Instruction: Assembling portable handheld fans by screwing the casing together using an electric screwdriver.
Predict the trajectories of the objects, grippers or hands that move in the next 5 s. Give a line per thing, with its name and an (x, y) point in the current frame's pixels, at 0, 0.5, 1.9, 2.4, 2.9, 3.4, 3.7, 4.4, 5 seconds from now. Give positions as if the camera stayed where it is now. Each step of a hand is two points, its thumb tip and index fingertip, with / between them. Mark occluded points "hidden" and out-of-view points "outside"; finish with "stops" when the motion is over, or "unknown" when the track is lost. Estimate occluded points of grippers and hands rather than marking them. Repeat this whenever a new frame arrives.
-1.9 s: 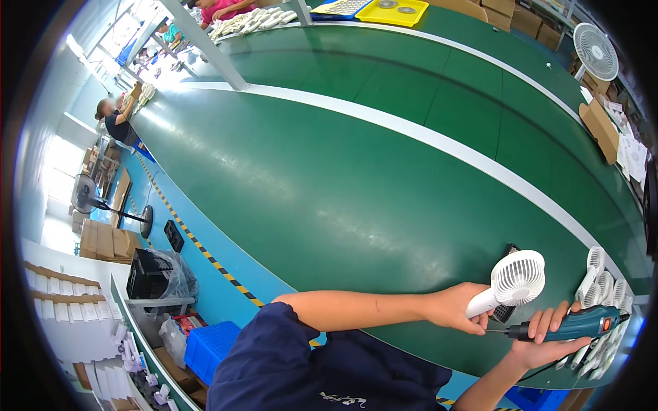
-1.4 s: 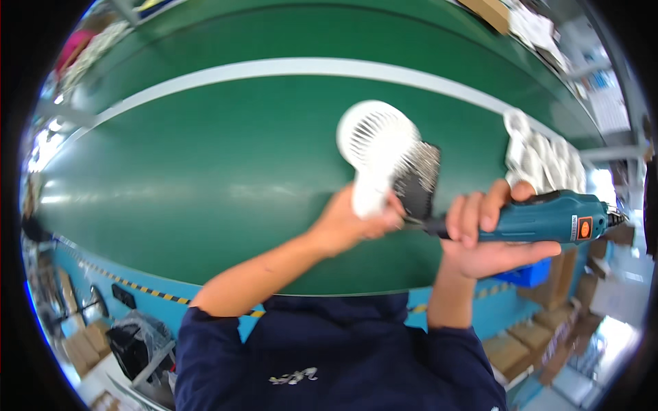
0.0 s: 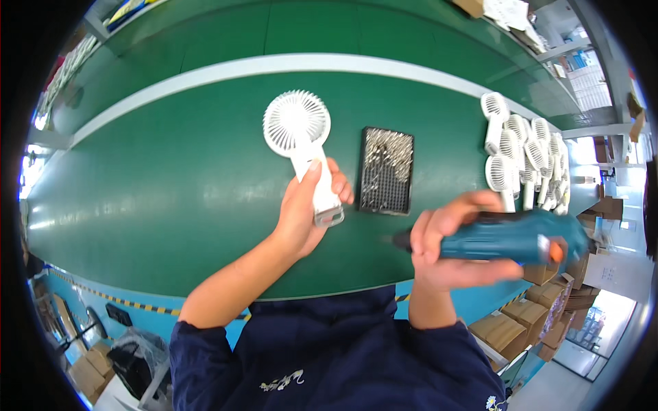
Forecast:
white handheld fan: (305, 151) (281, 174) (253, 216) (355, 120) (464, 127) (472, 112) (485, 128) (534, 221) (537, 214)
teal electric screwdriver: (493, 239) (384, 216) (355, 246) (418, 227) (487, 206) (498, 207) (503, 212) (523, 250) (542, 227)
left hand: (315, 159)/(335, 168) (269, 163)/(287, 175) (263, 207)/(284, 226) (341, 117)/(360, 146) (470, 143)/(464, 161) (487, 131)/(483, 152) (490, 139)/(487, 156) (294, 110)/(300, 114) (308, 132)/(310, 136)
right hand: (499, 266)/(460, 188) (338, 240)/(339, 233) (317, 269)/(319, 263) (375, 237)/(375, 230) (453, 201)/(447, 203) (463, 201)/(459, 189) (468, 205)/(466, 203) (520, 238)/(515, 239) (534, 219)/(530, 226)

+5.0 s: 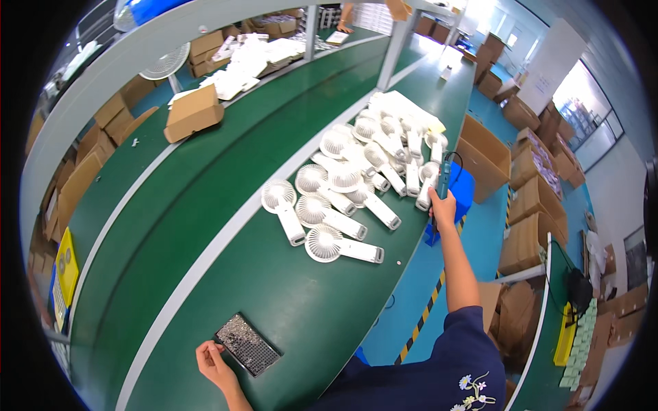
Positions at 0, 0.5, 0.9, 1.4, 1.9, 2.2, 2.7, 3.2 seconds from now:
teal electric screwdriver: (442, 187) (429, 225) (324, 278) (252, 271) (236, 271) (233, 290) (234, 297) (243, 300)
black screw tray: (247, 344) (249, 342) (255, 333) (247, 341) (240, 343) stops
left hand: (209, 344)/(213, 343) (271, 355)/(215, 330) (285, 346)/(232, 324) (259, 341)/(219, 325) (232, 349)/(219, 339) (230, 357)/(225, 350) (219, 359)/(215, 351) outside
right hand: (430, 189)/(434, 195) (426, 197)/(429, 198) (349, 232)/(322, 242) (259, 231)/(256, 245) (256, 263)/(262, 261) (257, 292)/(266, 269) (268, 282)/(279, 273) (306, 231)/(313, 258)

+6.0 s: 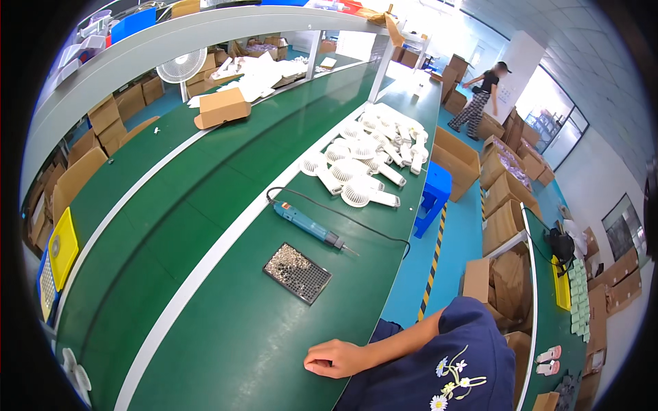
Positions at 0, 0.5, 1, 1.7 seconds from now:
right hand: (312, 367)/(311, 366) (321, 368)/(323, 366) (292, 358)/(287, 358) (229, 381)/(213, 380)

